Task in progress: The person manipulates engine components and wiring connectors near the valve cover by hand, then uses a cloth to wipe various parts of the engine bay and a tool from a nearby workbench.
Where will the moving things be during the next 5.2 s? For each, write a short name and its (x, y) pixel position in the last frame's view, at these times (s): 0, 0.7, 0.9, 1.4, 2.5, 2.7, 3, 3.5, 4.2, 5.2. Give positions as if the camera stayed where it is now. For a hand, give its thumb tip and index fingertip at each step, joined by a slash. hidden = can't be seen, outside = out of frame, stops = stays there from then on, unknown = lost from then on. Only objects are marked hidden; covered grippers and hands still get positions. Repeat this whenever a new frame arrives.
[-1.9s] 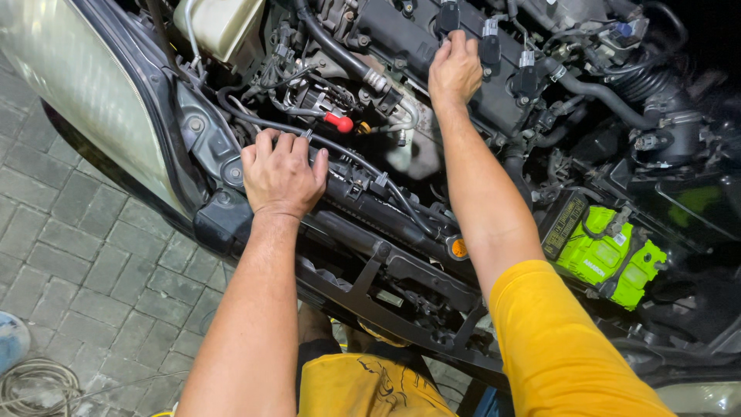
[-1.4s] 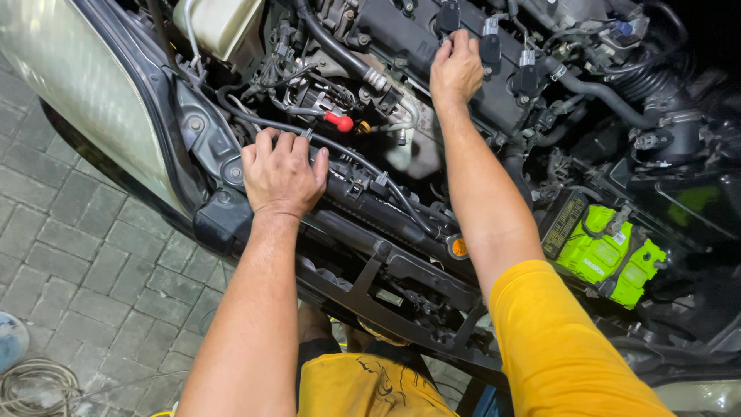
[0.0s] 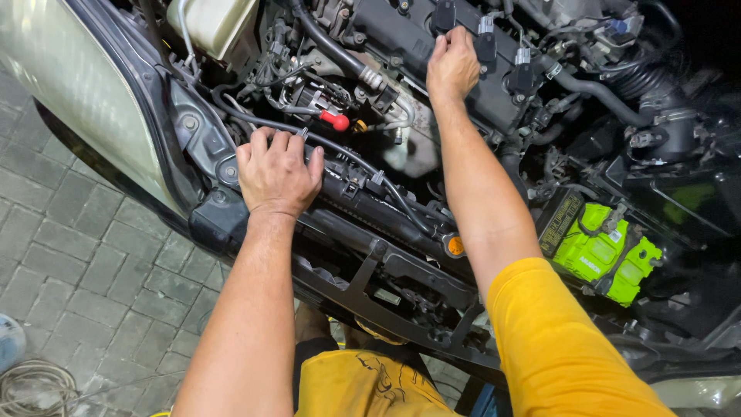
right hand: (442, 36)/(447, 43) (441, 39)/(450, 38) (442, 39)/(449, 41) (443, 37)/(450, 40) outside outside outside outside outside outside

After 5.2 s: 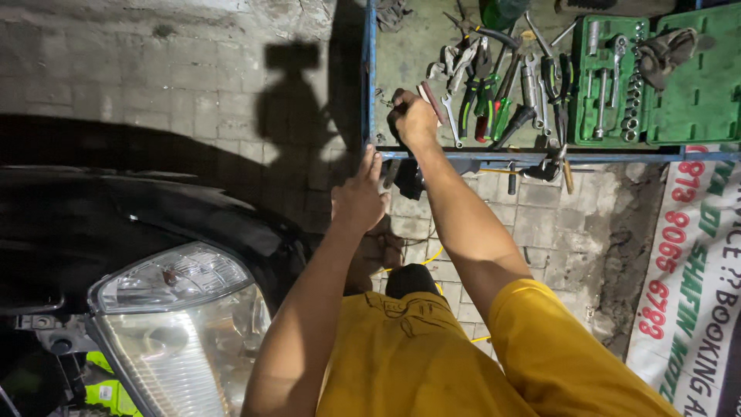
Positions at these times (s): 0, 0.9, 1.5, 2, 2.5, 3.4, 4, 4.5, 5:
small silver bolt: hidden hidden (404, 191) (319, 262) outside outside outside outside outside
left hand: (386, 197)/(378, 156) (397, 177)/(383, 152) (401, 194)/(403, 187) (313, 267)/(312, 260) outside outside outside outside outside
right hand: (394, 113)/(396, 103) (421, 142)/(429, 134) (408, 197)/(411, 183) (325, 268)/(323, 253) outside outside outside outside outside

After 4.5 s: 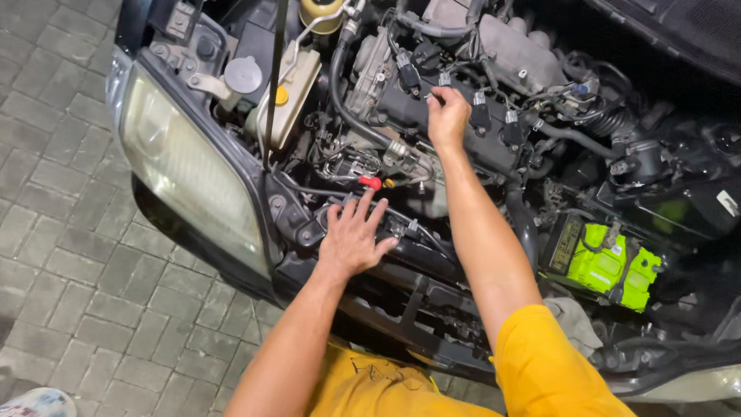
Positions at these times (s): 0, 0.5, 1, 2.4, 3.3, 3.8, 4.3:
small silver bolt: (430, 95) (419, 91) hidden (415, 87) stops
left hand: (396, 243)/(382, 203) (395, 236)/(371, 208) (393, 233)/(367, 209) (388, 229)/(363, 216) stops
right hand: (429, 99)/(432, 89) (419, 91)/(419, 86) (414, 87)/(422, 92) (410, 88)/(421, 79) (416, 90)/(417, 85) stops

